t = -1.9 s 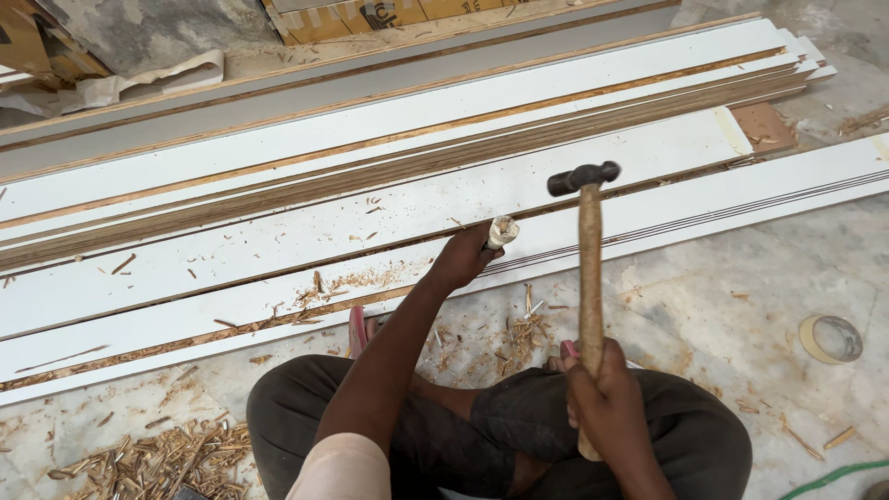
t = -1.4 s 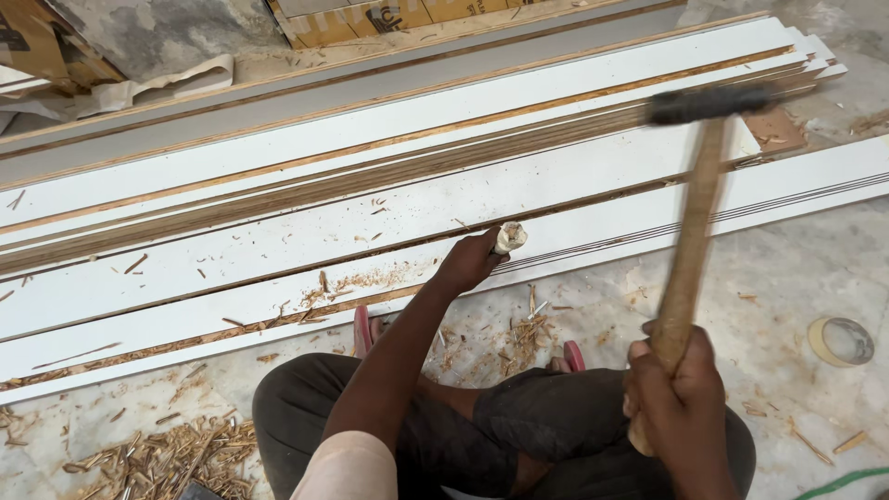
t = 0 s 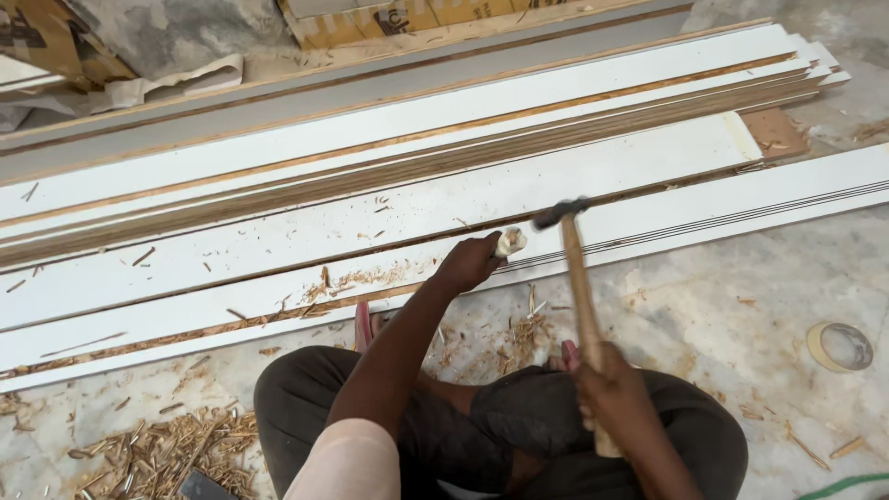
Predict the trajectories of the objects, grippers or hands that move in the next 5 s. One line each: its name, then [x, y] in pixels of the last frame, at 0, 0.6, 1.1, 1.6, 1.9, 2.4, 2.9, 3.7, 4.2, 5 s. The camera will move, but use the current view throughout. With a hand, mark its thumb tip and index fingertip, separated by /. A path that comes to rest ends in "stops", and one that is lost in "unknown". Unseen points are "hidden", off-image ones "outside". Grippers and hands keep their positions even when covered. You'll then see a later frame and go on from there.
ball-peen hammer with wooden handle: [583, 306] [640, 284] [641, 288] [632, 291] [565, 325] [559, 322] [538, 340] [596, 309] [602, 291] [602, 295]
chisel with white taped handle: [503, 247] [508, 254] [509, 260] [504, 256] [500, 257] [495, 262] [466, 278] [482, 251] [487, 260] [480, 262]
left hand: [506, 264]/[499, 247] [505, 271]/[503, 250] [503, 275]/[501, 260] [497, 273]/[495, 258] [494, 276]/[493, 259] [491, 277]/[489, 261] [460, 287]/[462, 276] [484, 268]/[481, 249] [486, 275]/[484, 260] [478, 278]/[477, 263]
right hand: [578, 364]/[579, 359] [620, 356]/[622, 348] [623, 358]/[624, 348] [605, 350]/[606, 346] [555, 368]/[557, 366] [553, 363]/[555, 361] [536, 374]/[537, 371] [573, 354]/[574, 355] [564, 355]/[570, 350] [580, 349]/[582, 345]

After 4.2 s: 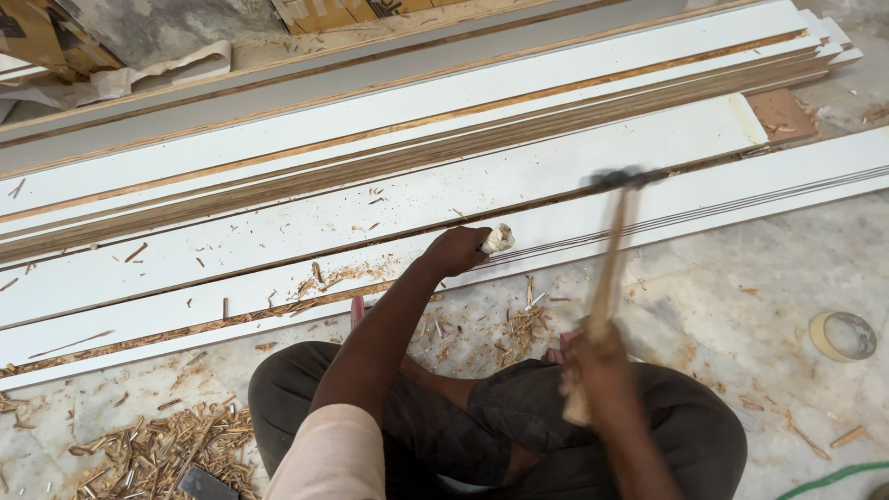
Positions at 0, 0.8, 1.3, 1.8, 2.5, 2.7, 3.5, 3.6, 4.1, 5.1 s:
ball-peen hammer with wooden handle: [607, 278] [607, 282] [540, 305] [561, 299] [605, 255] [543, 310] [569, 309] [553, 322] [594, 289] [567, 313]
chisel with white taped handle: [490, 244] [484, 247] [447, 246] [480, 236] [479, 240] [478, 243] [500, 246] [475, 265] [445, 235] [453, 238]
left hand: [489, 259]/[487, 244] [481, 262]/[480, 247] [447, 260]/[444, 242] [484, 253]/[480, 226] [485, 252]/[478, 233] [483, 255]/[477, 240] [485, 266]/[485, 256] [468, 272]/[472, 263] [457, 249]/[449, 235] [451, 252]/[450, 230]
right hand: [566, 342]/[573, 337] [582, 337]/[585, 332] [530, 353]/[532, 349] [540, 345]/[546, 343] [579, 341]/[580, 326] [545, 362]/[552, 348] [561, 352]/[564, 353] [549, 360]/[549, 360] [575, 331]/[573, 330] [559, 371]/[555, 361]

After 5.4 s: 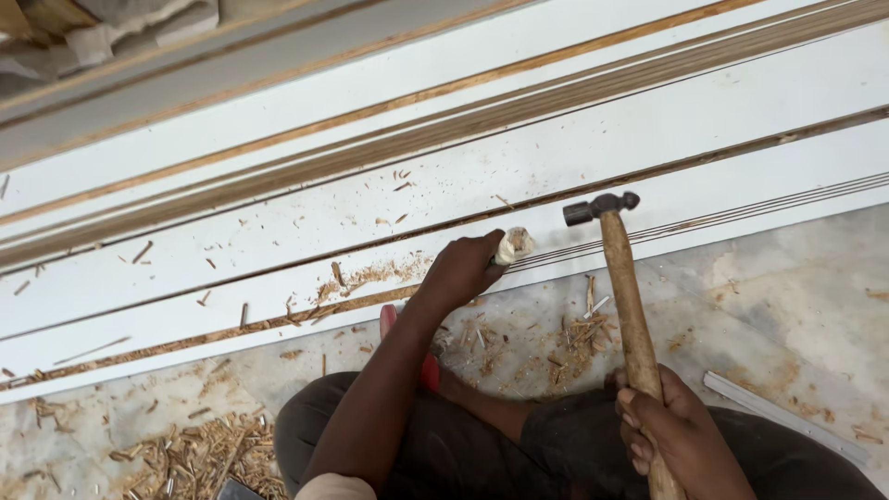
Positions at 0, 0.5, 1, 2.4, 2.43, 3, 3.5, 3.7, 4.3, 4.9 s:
ball-peen hammer with wooden handle: [635, 331] [605, 340] [578, 357] [627, 320] stops
chisel with white taped handle: [506, 251] [516, 251] [484, 267] [542, 236] [543, 236] [546, 238] [547, 239] [547, 239] [548, 239] [535, 216]
left hand: [504, 267]/[501, 242] [512, 264]/[509, 247] [475, 267]/[479, 259] [551, 252]/[543, 234] [551, 252]/[544, 234] [554, 254]/[546, 232] [554, 255]/[546, 234] [554, 255]/[547, 235] [555, 254]/[547, 231] [549, 234]/[539, 219]
right hand: [624, 386]/[616, 380] [594, 403]/[599, 390] [572, 407]/[585, 405] [610, 371]/[610, 364] stops

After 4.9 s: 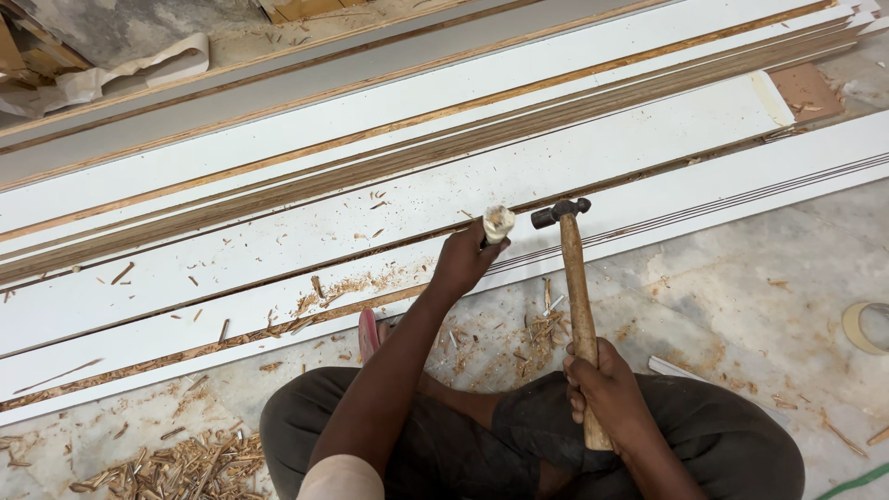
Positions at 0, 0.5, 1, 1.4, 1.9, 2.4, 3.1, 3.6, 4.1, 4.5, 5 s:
ball-peen hammer with wooden handle: [581, 310] [581, 310] [581, 312] [604, 308] [602, 329] [594, 331] [708, 290] [637, 310] [666, 305] [662, 302] [639, 297]
chisel with white taped handle: [495, 229] [491, 225] [485, 244] [519, 240] [521, 243] [514, 240] [519, 241] [477, 252] [503, 243] stops
left hand: [507, 244]/[498, 232] [504, 238]/[490, 220] [501, 256]/[494, 242] [524, 254]/[515, 235] [525, 257]/[518, 239] [518, 259]/[511, 239] [516, 259]/[511, 244] [476, 268]/[475, 248] [510, 259]/[502, 229] [511, 260]/[501, 238] [507, 257]/[499, 231]
right hand: [569, 361]/[568, 353] [566, 359]/[567, 353] [567, 360]/[568, 354] [586, 364]/[587, 357] [597, 389]/[592, 372] [594, 381]/[599, 372] [678, 360]/[679, 350] [621, 366]/[617, 355] [638, 350]/[638, 344] [634, 359]/[634, 349] [619, 368]/[616, 353]

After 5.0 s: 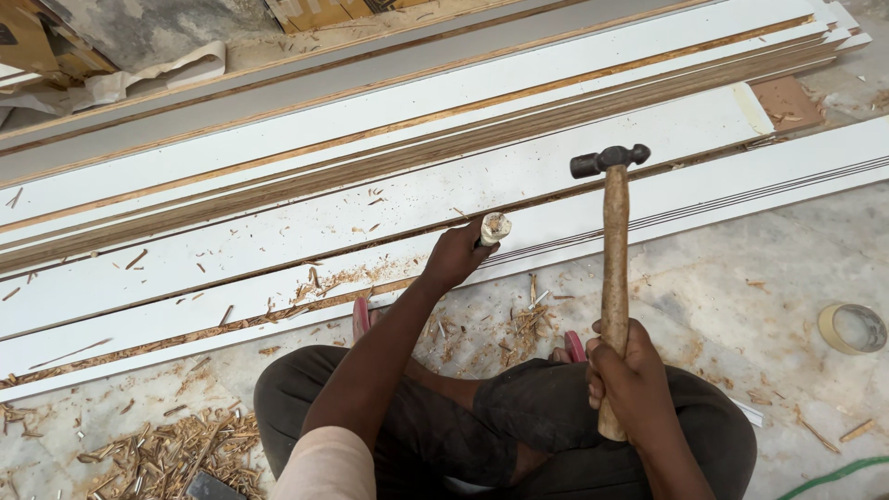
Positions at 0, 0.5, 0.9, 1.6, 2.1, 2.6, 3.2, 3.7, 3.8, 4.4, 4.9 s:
ball-peen hammer with wooden handle: [614, 278] [637, 260] [608, 280] [566, 313] [579, 314] [594, 298] [647, 282] [647, 281] [629, 287] [539, 323] [604, 298]
chisel with white taped handle: [490, 233] [493, 231] [493, 231] [507, 240] [505, 239] [504, 241] [499, 243] [495, 245] [496, 245] [481, 253] [473, 233]
left hand: [498, 247]/[491, 223] [498, 246]/[493, 216] [499, 247]/[493, 221] [504, 250]/[499, 237] [501, 255]/[499, 240] [498, 257]/[499, 238] [494, 259]/[493, 244] [490, 262]/[489, 246] [490, 262]/[490, 246] [474, 270]/[474, 255] [475, 254]/[472, 233]
right hand: [593, 343]/[592, 332] [586, 348]/[594, 333] [591, 355]/[591, 341] [555, 357]/[559, 351] [566, 352]/[568, 352] [580, 347]/[579, 338] [600, 331]/[601, 330] [603, 328]/[604, 324] [574, 336]/[575, 335] [533, 356]/[536, 353] [575, 330]/[574, 331]

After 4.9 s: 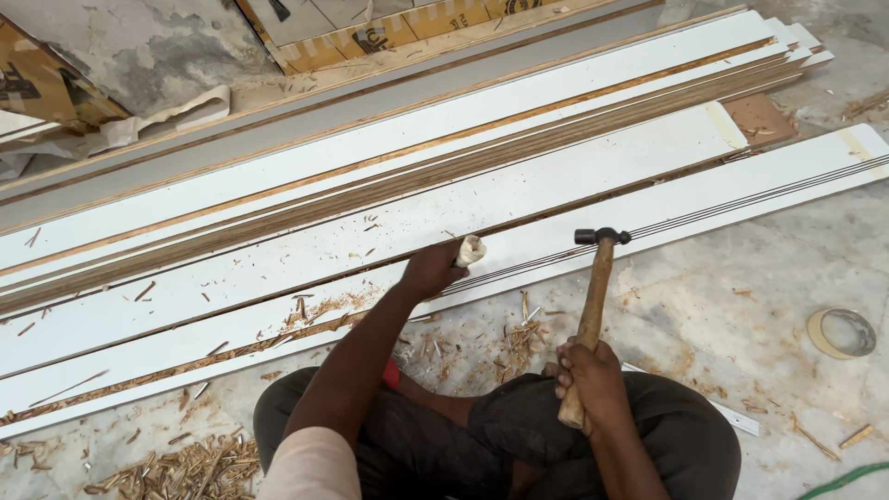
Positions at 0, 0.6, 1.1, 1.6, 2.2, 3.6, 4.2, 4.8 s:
ball-peen hammer with wooden handle: [592, 314] [579, 310] [566, 312] [506, 347] [524, 331] [587, 323] stops
chisel with white taped handle: [465, 256] [471, 254] [439, 270] [442, 282] [439, 277] [449, 262] [451, 262] [476, 259]
left hand: [468, 276]/[464, 255] [476, 269]/[470, 246] [452, 279]/[447, 262] [455, 290]/[450, 274] [453, 288]/[446, 277] [460, 274]/[453, 261] [467, 271]/[463, 257] [488, 270]/[480, 259]
right hand: [565, 346]/[565, 348] [557, 347]/[559, 348] [547, 358]/[551, 354] [517, 399]/[526, 381] [531, 400]/[541, 374] [568, 370]/[571, 368] stops

